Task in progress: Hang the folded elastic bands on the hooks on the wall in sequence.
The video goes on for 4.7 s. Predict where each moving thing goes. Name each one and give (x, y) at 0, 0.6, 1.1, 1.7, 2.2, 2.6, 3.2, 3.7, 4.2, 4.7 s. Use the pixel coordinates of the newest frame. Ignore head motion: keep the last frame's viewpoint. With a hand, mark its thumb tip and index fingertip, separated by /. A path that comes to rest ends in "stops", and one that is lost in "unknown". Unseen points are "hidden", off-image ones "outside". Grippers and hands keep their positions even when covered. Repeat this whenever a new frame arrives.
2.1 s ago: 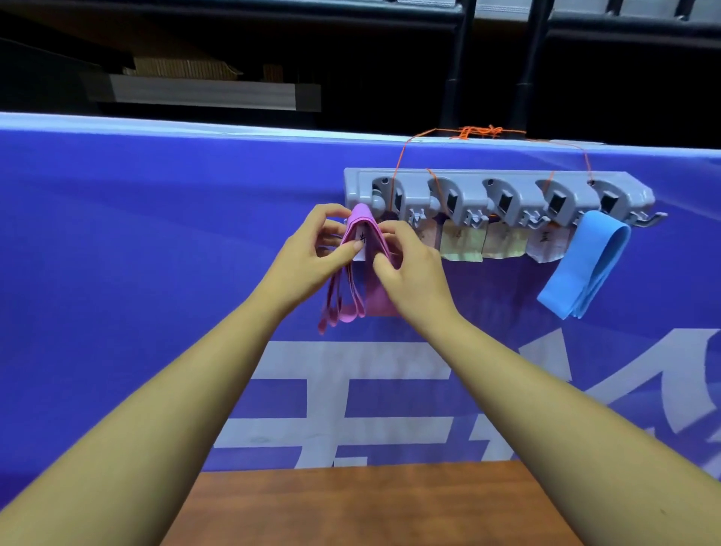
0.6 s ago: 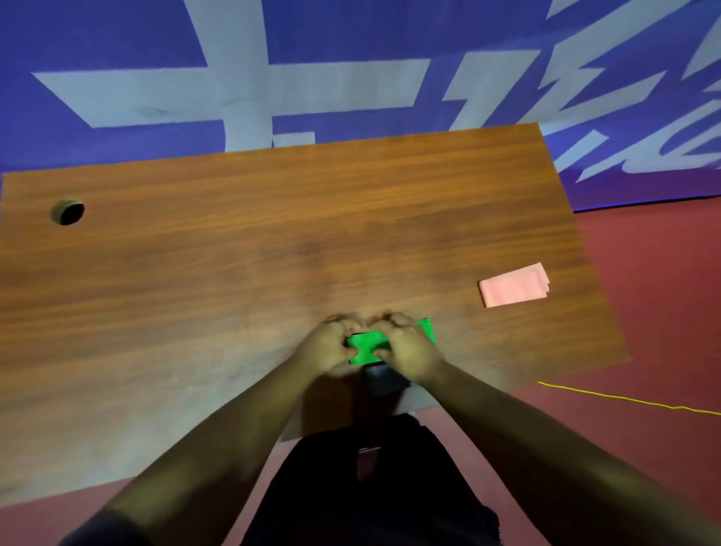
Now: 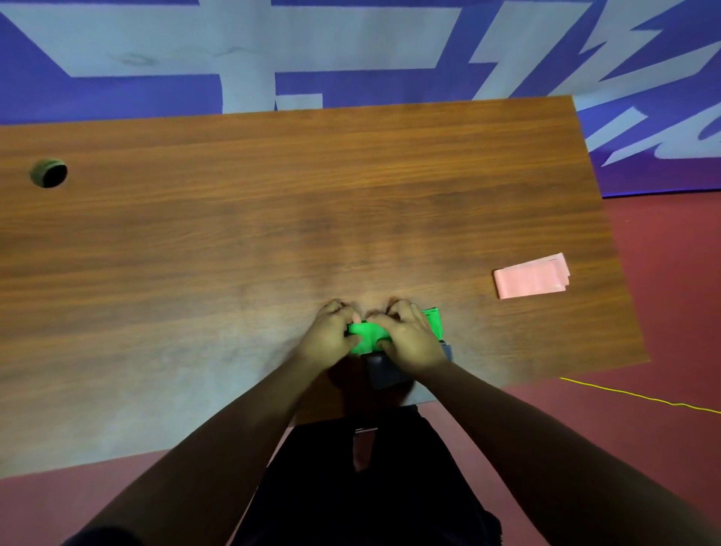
green elastic bands: (381, 334) (408, 305) (691, 112) hidden hidden hidden hidden hidden hidden hidden
left hand: (355, 340)/(359, 325) (392, 292)/(391, 285) (489, 103)/(497, 92) unknown
right hand: (383, 348)/(371, 318) (410, 295)/(410, 286) (506, 121)/(535, 94) unknown

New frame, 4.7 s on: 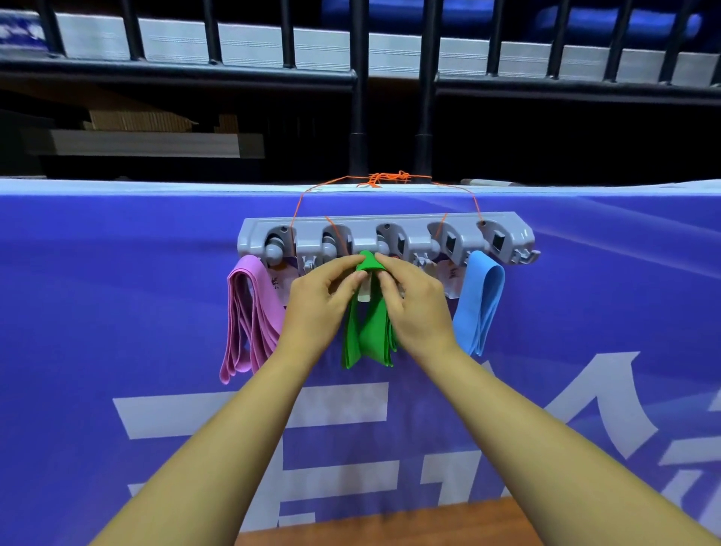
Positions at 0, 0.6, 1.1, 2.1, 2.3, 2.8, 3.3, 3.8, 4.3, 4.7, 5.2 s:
green elastic bands: (368, 313) (382, 337) stops
dark gray elastic bands: outside outside outside outside outside outside (369, 508) (354, 395) (466, 297) (441, 295) (439, 308)
left hand: (360, 275)/(366, 256) (334, 372)/(332, 363) outside outside outside outside (352, 491)/(342, 438) (341, 356)/(335, 331) (449, 266)/(432, 256) (439, 259)/(417, 251) (435, 271)/(414, 259)
right hand: (384, 275)/(376, 255) (397, 371)/(406, 349) outside outside outside outside (376, 447)/(366, 436) (350, 365)/(348, 335) (468, 256)/(464, 250) (453, 249)/(447, 250) (450, 272)/(437, 268)

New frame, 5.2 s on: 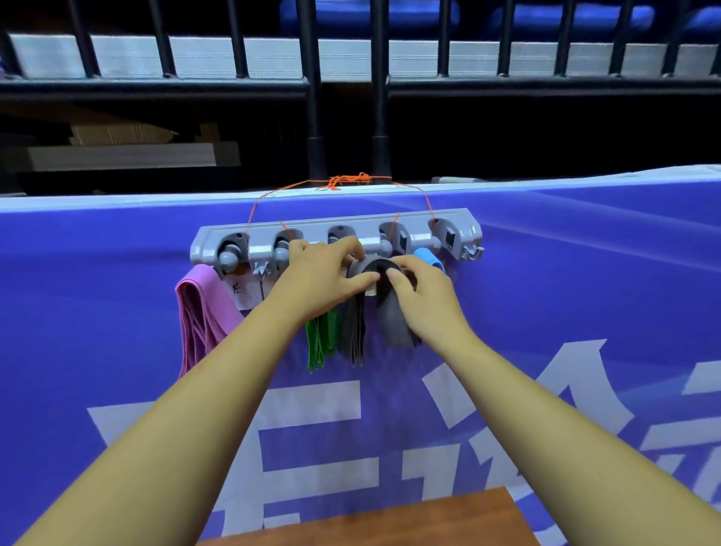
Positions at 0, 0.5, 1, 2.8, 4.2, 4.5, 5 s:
pink elastic bands: hidden hidden hidden outside (331, 541) (315, 532) (304, 541)
left hand: (377, 269)/(360, 258) (373, 280)/(358, 263) (364, 355)/(359, 342) outside (315, 534)/(318, 532) (299, 511)/(298, 507) (294, 509)/(286, 511)
right hand: (394, 269)/(383, 266) (391, 276)/(385, 260) (420, 361)/(420, 342) outside (341, 528)/(341, 528) (320, 505)/(321, 503) (312, 512)/(315, 510)

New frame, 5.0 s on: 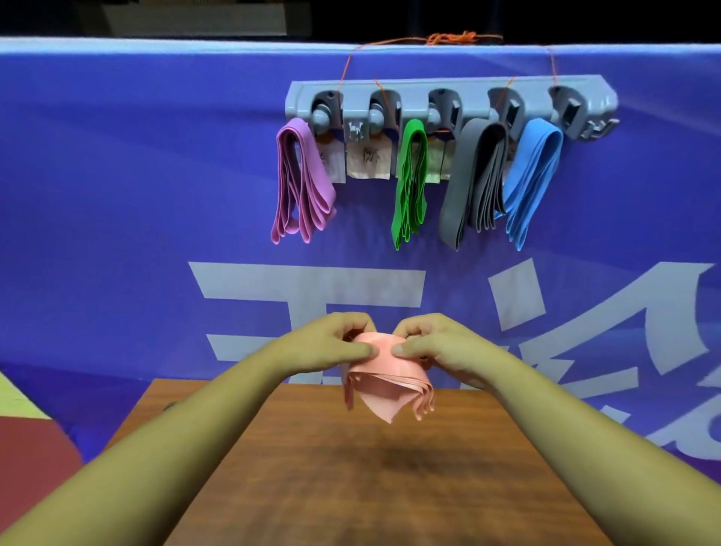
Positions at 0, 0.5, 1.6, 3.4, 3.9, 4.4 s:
pink elastic bands: (385, 371) (380, 366) (384, 351) (385, 416) (387, 471) (383, 495)
left hand: (376, 349)/(370, 349) (380, 343)/(380, 342) (384, 330)/(380, 337) (359, 406)/(345, 415) (357, 459)/(340, 478) (349, 491)/(336, 500)
right hand: (393, 354)/(394, 353) (392, 349)/(378, 347) (393, 350)/(395, 350) (404, 412)/(410, 405) unknown

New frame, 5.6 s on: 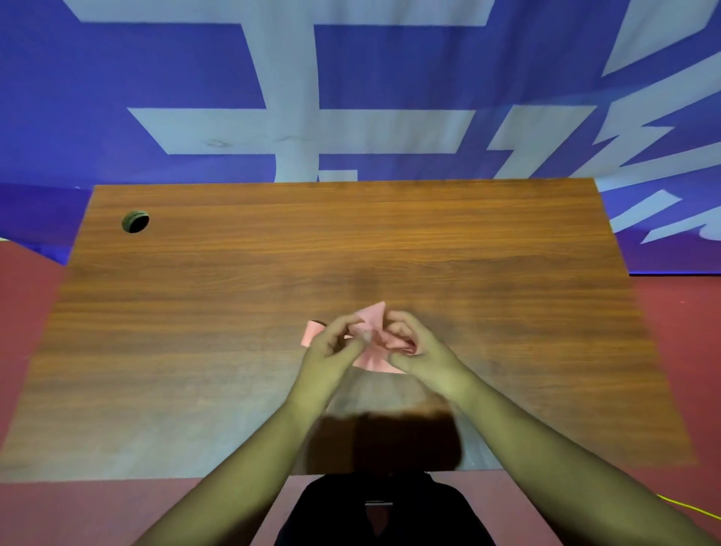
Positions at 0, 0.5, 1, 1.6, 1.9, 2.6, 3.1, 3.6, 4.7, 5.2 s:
pink elastic bands: (372, 341) (383, 335) (390, 336) (394, 332) (395, 332) (374, 317) (356, 314) (326, 308) (382, 356) (378, 356)
left hand: (370, 336)/(372, 322) (350, 299)/(354, 283) (385, 280)/(395, 299) (412, 296)/(407, 278) (404, 285)/(414, 267) (361, 226)/(371, 240) (309, 224)/(326, 236) (256, 213)/(270, 212) (301, 351)/(309, 343) (329, 345)/(319, 353)
right hand: (383, 359)/(376, 324) (418, 309)/(412, 292) (415, 293)/(419, 275) (418, 282)/(429, 276) (415, 273)/(424, 268) (380, 304)/(394, 305) (381, 331)/(388, 338) (357, 364)/(351, 362) (458, 368)/(447, 345) (463, 367)/(452, 346)

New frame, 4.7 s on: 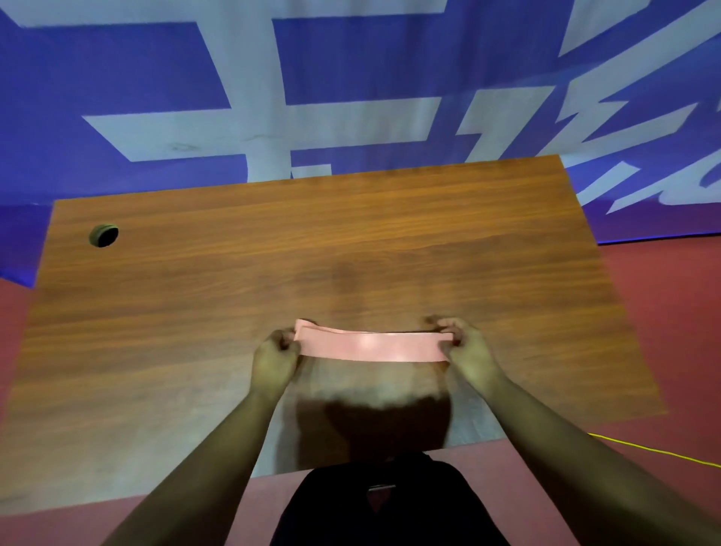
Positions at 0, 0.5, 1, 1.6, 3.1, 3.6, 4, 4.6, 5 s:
pink elastic bands: (373, 346) (368, 346) (368, 345) (375, 343) (413, 337) (421, 343) (425, 346) (429, 345) (438, 327)
left hand: (292, 349)/(299, 340) (319, 341)/(310, 350) (291, 340)/(293, 336) (294, 340)/(296, 339) (410, 358)/(407, 336) (405, 367)/(400, 320) (403, 356)/(401, 335) (404, 359)/(399, 334) (420, 344)/(412, 320)
right hand: (447, 349)/(434, 328) (452, 347)/(439, 329) (446, 349)/(439, 331) (452, 342)/(445, 330) (421, 318)/(402, 329) (443, 340)/(437, 335) (440, 344)/(438, 339) (455, 344)/(447, 333) (461, 325)/(454, 315)

